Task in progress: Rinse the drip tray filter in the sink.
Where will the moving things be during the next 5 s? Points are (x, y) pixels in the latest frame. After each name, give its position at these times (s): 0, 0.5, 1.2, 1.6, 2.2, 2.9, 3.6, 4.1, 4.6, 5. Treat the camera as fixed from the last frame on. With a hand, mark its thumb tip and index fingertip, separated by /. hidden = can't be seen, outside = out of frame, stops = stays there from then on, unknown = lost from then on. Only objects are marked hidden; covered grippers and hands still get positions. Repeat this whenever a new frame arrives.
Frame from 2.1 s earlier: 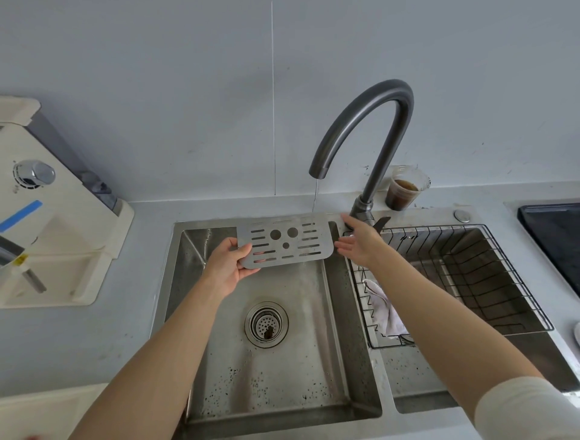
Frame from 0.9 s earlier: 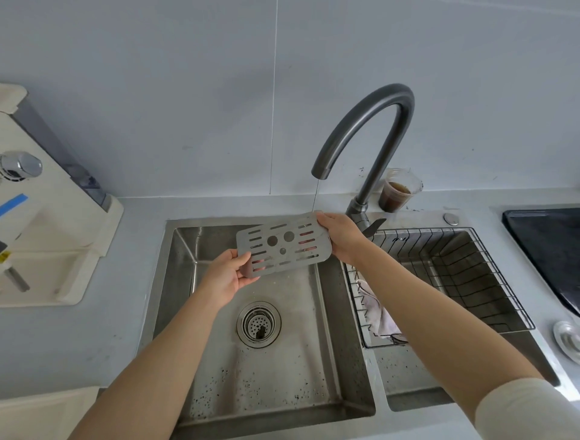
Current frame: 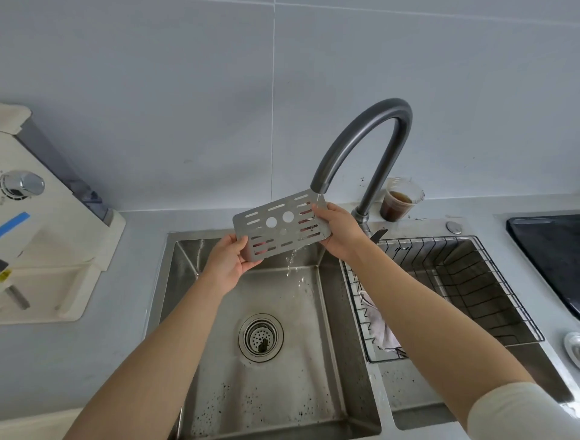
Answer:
slotted metal drip tray filter: (282, 225) (303, 234) (342, 237) (354, 226) (324, 219) (272, 241) (292, 266) (322, 253) (348, 239) (336, 236)
left hand: (247, 239)/(252, 236) (269, 251)/(273, 251) (306, 244)/(310, 246) (314, 229)/(319, 231) (283, 219)/(288, 218) (230, 244)/(237, 242) (254, 275)/(259, 275) (282, 259)/(287, 260) (308, 242)/(316, 241) (296, 235)/(300, 236)
right hand: (311, 208)/(303, 207) (336, 217)/(325, 212) (381, 223)/(371, 217) (395, 216)/(386, 209) (364, 211)/(352, 204) (311, 227)/(295, 226) (331, 250)/(316, 248) (361, 237)/(346, 235) (392, 226)/(375, 222) (382, 220)/(363, 217)

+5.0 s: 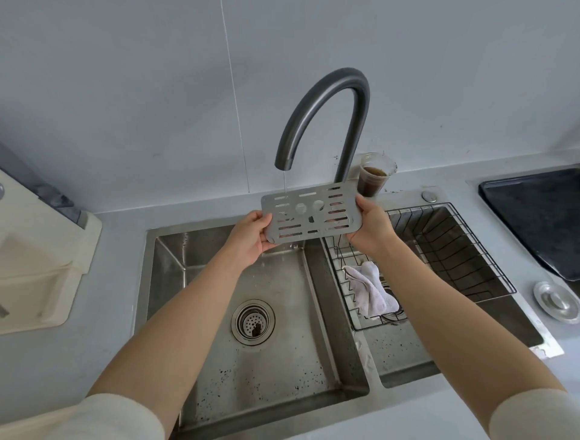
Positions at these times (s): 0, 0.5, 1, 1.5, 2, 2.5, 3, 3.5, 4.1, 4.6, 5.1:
slotted metal drip tray filter: (311, 213) (293, 191) (252, 217) (230, 214) (278, 218) (305, 230) (331, 220) (338, 217) (319, 212) (282, 201) (238, 224)
left hand: (272, 217)/(276, 217) (253, 196)/(258, 194) (211, 225)/(216, 224) (190, 223)/(198, 211) (236, 221)/(248, 213) (262, 223)/(277, 219) (288, 204)/(306, 208) (296, 200)/(313, 206) (281, 206)/(292, 201) (239, 196)/(253, 189) (193, 224)/(207, 215)
right hand: (353, 194)/(335, 193) (337, 173)/(321, 172) (295, 195)/(276, 198) (276, 187)/(256, 193) (323, 196)/(299, 196) (347, 216)/(327, 213) (373, 209)/(356, 205) (382, 206)/(366, 203) (363, 196)/(345, 194) (325, 182)/(310, 180) (278, 203)/(260, 204)

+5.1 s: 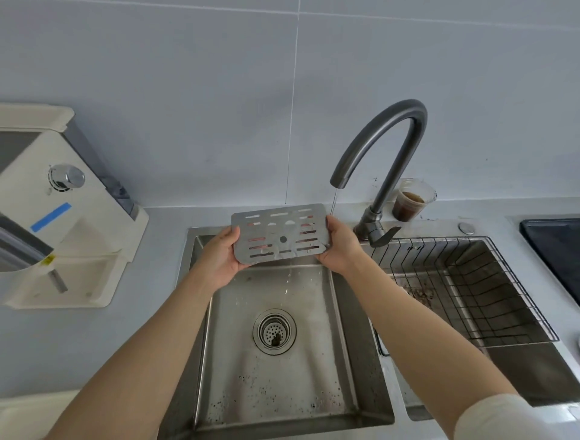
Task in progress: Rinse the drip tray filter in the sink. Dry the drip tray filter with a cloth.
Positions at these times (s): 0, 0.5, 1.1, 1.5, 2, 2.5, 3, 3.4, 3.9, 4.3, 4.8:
slotted metal drip tray filter: (281, 233) (283, 247) (299, 243) (301, 243) (297, 247) (289, 259) (293, 285) (294, 294) (290, 295) (279, 291) (301, 280)
white cloth: (400, 318) (400, 318) (400, 318) (400, 318) (400, 318) (400, 318) (398, 311) (396, 311) (392, 297) (303, 283) (281, 279)
left hand: (239, 228)/(253, 221) (241, 241)/(254, 235) (258, 237)/(272, 231) (260, 236)/(273, 232) (259, 236)/(273, 233) (257, 247)/(265, 243) (270, 268)/(276, 267) (277, 278)/(284, 280) (273, 279)/(278, 280) (279, 273)/(291, 276) (272, 263)/(287, 276)
right hand: (321, 217)/(303, 217) (359, 237)/(347, 253) (419, 205)/(404, 225) (411, 201)/(387, 212) (431, 222)/(406, 228) (399, 286)/(417, 277) (383, 314)/(392, 294) (394, 318)/(392, 296) (391, 289)/(393, 271) (304, 276)/(306, 249) (271, 280)/(272, 259)

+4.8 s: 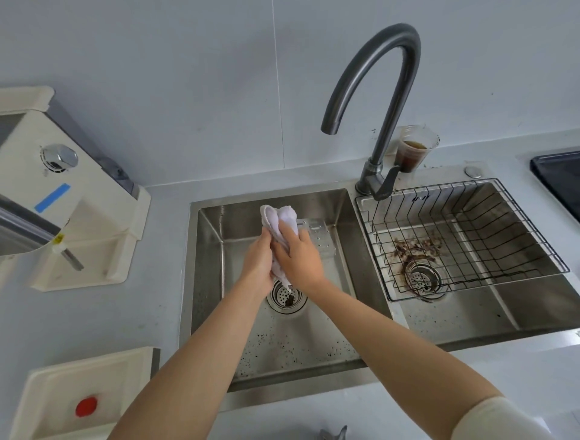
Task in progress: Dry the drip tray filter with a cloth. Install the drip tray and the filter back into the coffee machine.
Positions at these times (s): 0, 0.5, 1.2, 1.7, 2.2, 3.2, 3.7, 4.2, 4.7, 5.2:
slotted metal drip tray filter: (304, 236) (304, 236) (284, 244) (282, 249) (281, 237) (307, 245) (280, 262) (158, 327) (60, 409) (77, 400)
white cloth: (281, 234) (280, 236) (307, 230) (316, 230) (366, 220) (399, 266) (404, 265) stops
left hand: (272, 222)/(289, 233) (275, 228)/(287, 232) (254, 239)/(263, 235) (247, 248)/(255, 242) (240, 239)/(250, 232) (268, 243)/(278, 238) (234, 263)/(249, 254) (100, 333)/(104, 341) (24, 439)/(32, 408) outside/(36, 382)
right hand: (274, 239)/(273, 220) (286, 244)/(276, 226) (314, 239)/(305, 219) (318, 242)/(315, 219) (373, 220)/(370, 202) (400, 251)/(400, 228) (318, 293)/(317, 247) (203, 348)/(202, 303) (98, 437)/(105, 382) (105, 432)/(122, 396)

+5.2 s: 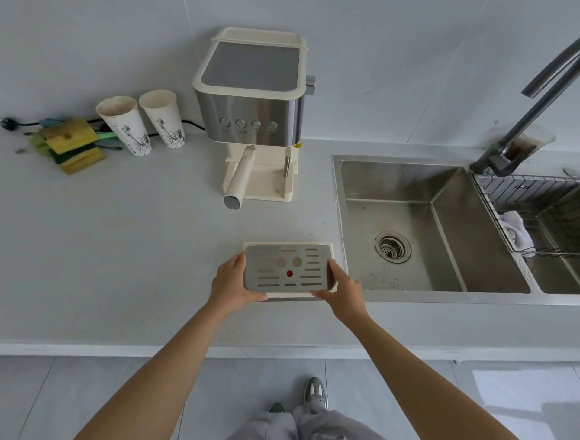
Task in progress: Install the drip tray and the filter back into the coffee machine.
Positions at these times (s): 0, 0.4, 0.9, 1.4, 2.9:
slotted metal drip tray filter: (289, 268) (289, 264) (289, 265) (288, 257) (258, 184)
cream drip tray with red float: (289, 271) (289, 268) (289, 268) (288, 259) (259, 188)
left hand: (269, 297)/(250, 252) (266, 291)/(246, 248) (267, 301)/(255, 253) (265, 290)/(245, 238) (237, 205)/(224, 171)
right hand: (314, 292)/(323, 271) (314, 288)/(323, 269) (309, 298)/(321, 261) (308, 287)/(318, 250) (272, 207)/(284, 181)

